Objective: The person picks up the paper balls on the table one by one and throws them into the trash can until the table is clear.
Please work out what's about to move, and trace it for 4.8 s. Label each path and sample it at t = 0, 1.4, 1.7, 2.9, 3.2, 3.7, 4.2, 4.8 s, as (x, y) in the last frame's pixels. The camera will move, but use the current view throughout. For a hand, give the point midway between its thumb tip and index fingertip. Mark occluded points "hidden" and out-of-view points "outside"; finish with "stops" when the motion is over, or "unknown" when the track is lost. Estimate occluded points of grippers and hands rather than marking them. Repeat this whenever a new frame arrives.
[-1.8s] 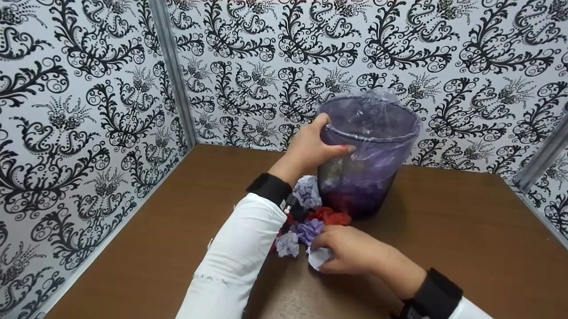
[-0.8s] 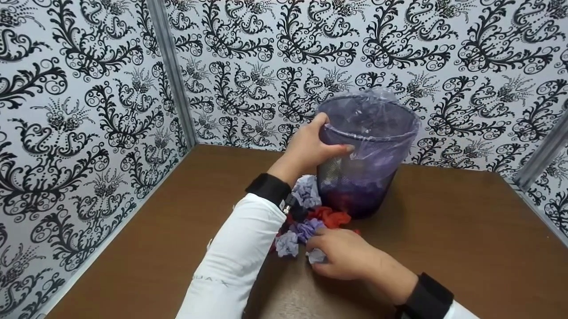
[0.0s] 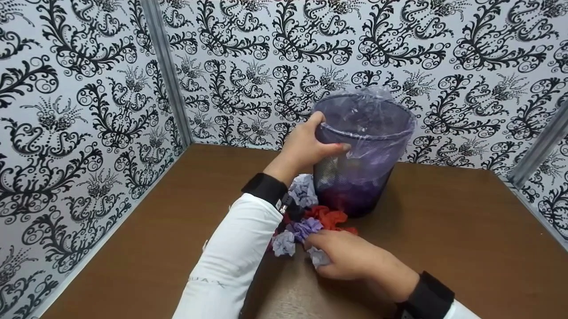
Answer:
white crumpled paper ball: (319, 257) (341, 236) (352, 230) (408, 119) (398, 99) (392, 97) (381, 121) hidden
right hand: (316, 260) (336, 242) (345, 236) (405, 129) (396, 106) (388, 105) (382, 125) (377, 128)

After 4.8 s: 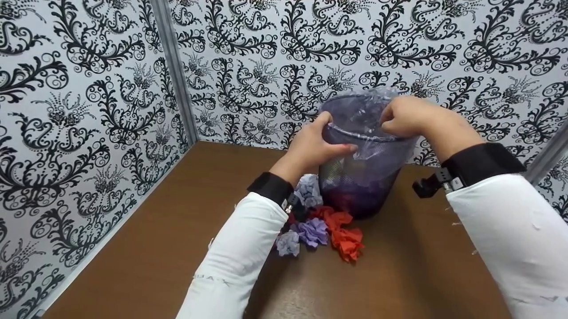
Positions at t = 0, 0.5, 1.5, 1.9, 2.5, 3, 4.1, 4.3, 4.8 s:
red crumpled paper ball: (348, 244) (348, 244) (348, 244) (343, 242) (346, 246) (350, 248) (360, 233) (364, 227) (377, 215)
right hand: (385, 130) (380, 127) (348, 241) (341, 246) (346, 249) (353, 251) (358, 236) (363, 232) (377, 217)

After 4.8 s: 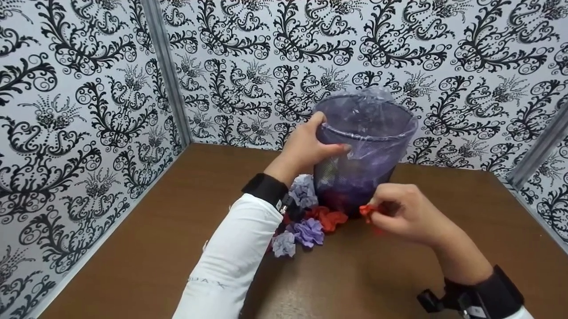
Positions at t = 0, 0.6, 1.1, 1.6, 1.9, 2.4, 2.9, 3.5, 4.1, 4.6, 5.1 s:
red crumpled paper ball: (372, 214) (402, 149) (401, 103) (388, 95) (386, 113) hidden hidden hidden hidden hidden hidden
right hand: (373, 216) (400, 154) (400, 104) (388, 100) (388, 115) (392, 121) (387, 118) (357, 166) (330, 219) (324, 226) (325, 228)

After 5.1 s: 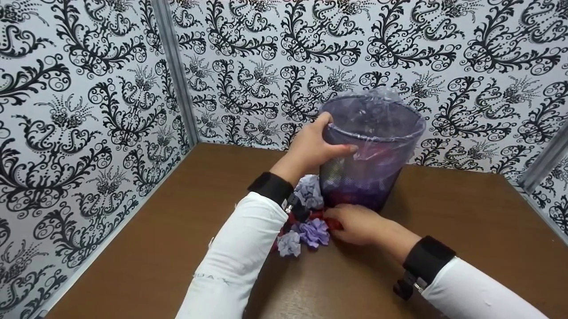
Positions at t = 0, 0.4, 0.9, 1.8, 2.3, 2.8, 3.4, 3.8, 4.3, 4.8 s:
red crumpled paper ball: (330, 222) (332, 224) (335, 231) (360, 201) (384, 131) (390, 93) (384, 106) (375, 135) stops
right hand: (330, 229) (335, 233) (345, 239) (372, 207) (390, 144) (398, 105) (390, 117) (385, 126) (377, 125) (345, 174)

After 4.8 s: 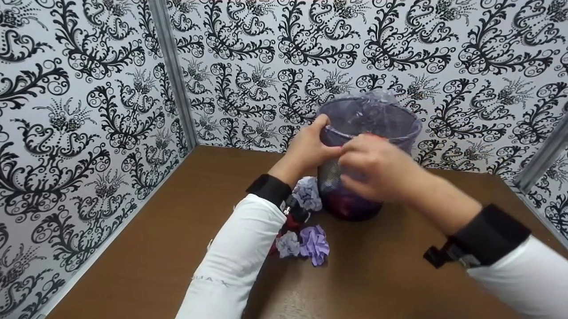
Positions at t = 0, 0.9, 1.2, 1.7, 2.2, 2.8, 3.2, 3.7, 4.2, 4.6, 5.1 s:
purple crumpled paper ball: (313, 245) (313, 246) (313, 248) (313, 248) (319, 251) (335, 242) (344, 215) (367, 123) (379, 103) (384, 111) hidden
right hand: (343, 175) (311, 247) (312, 251) (315, 254) (321, 258) (337, 245) (345, 218) (367, 132) (380, 107) (384, 115) (388, 118)

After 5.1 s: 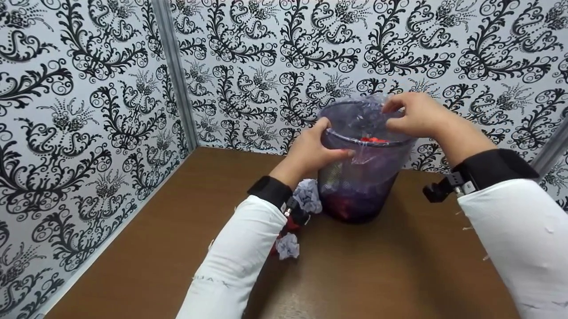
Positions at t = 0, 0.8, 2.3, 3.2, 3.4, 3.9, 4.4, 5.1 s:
left hand: (346, 146) (344, 146) (344, 146) (337, 135) (332, 134) (310, 135) (284, 178) (278, 236)
right hand: (388, 122) (388, 151) (384, 153) stops

